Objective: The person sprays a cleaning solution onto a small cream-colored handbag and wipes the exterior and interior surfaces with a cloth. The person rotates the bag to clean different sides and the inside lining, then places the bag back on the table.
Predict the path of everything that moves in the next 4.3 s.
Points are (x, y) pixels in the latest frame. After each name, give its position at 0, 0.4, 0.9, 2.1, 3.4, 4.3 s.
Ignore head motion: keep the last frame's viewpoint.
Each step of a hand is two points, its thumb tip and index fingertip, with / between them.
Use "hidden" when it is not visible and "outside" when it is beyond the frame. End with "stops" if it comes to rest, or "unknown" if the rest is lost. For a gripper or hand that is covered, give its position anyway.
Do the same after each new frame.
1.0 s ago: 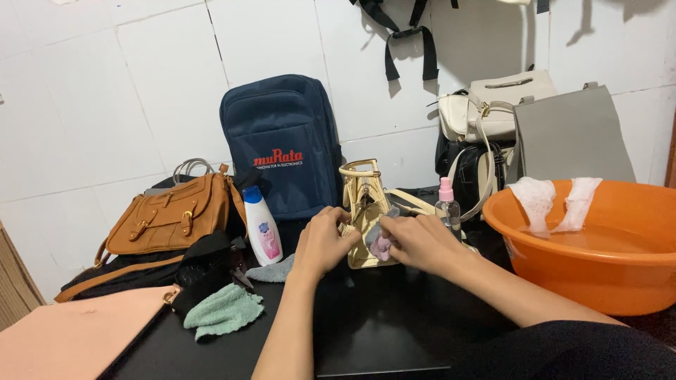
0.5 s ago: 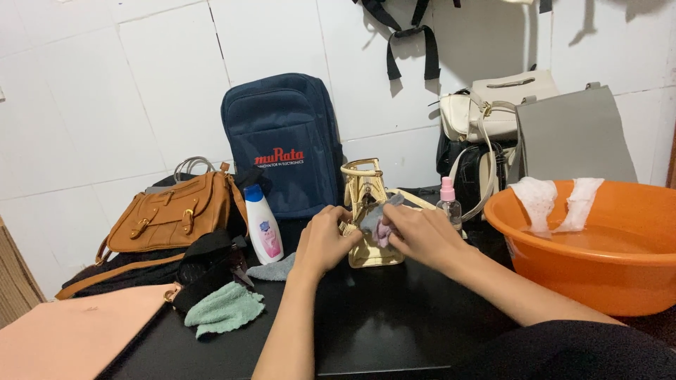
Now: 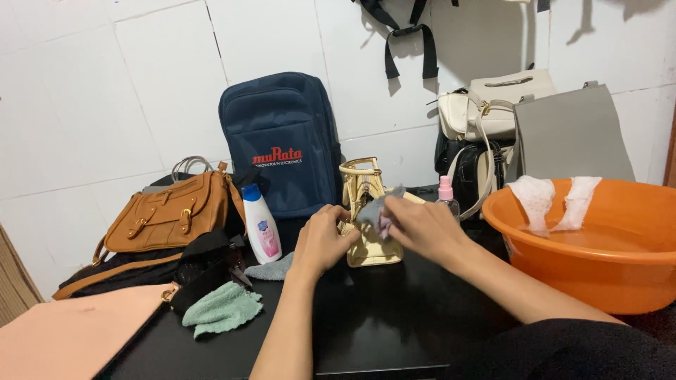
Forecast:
gray and lilac wiping cloth: (378, 214) (383, 250) (384, 254) (382, 240) (368, 226) (365, 239)
left hand: (357, 232)/(348, 219) (356, 232)/(348, 220) (355, 233)/(349, 219) (355, 234)/(347, 220) (347, 231)/(352, 235) (347, 229)/(349, 235)
right hand: (393, 235)/(387, 216) (395, 257)/(391, 244) (392, 258)/(388, 246) (393, 248)/(391, 238) (374, 237)/(373, 229) (383, 249)/(369, 238)

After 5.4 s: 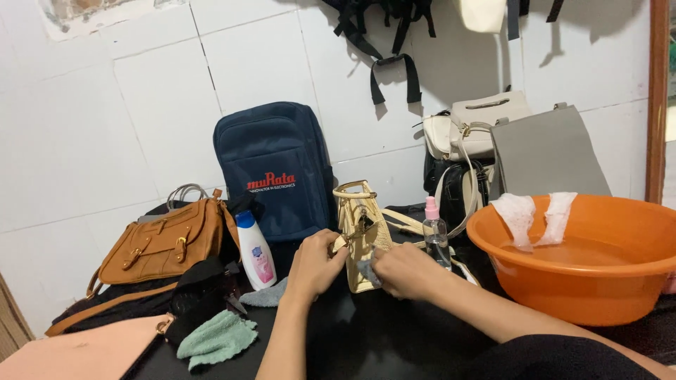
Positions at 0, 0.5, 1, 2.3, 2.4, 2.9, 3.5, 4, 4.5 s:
gray and lilac wiping cloth: (370, 269) (374, 261) (372, 242) (385, 252) (379, 255) (372, 232) (375, 238) (370, 242) (371, 248)
left hand: (342, 253)/(346, 253) (345, 253)/(347, 253) (346, 249)/(348, 241) (342, 255)/(336, 231) (334, 252)/(331, 230) (339, 237)/(327, 206) (336, 227)/(328, 218) stops
right hand: (387, 276)/(384, 270) (390, 256)/(382, 252) (385, 246)/(382, 234) (391, 266)/(391, 247) (391, 268)/(389, 251) (379, 250)/(379, 234) (380, 248)/(382, 241) (370, 250)/(383, 244) (371, 255)/(382, 249)

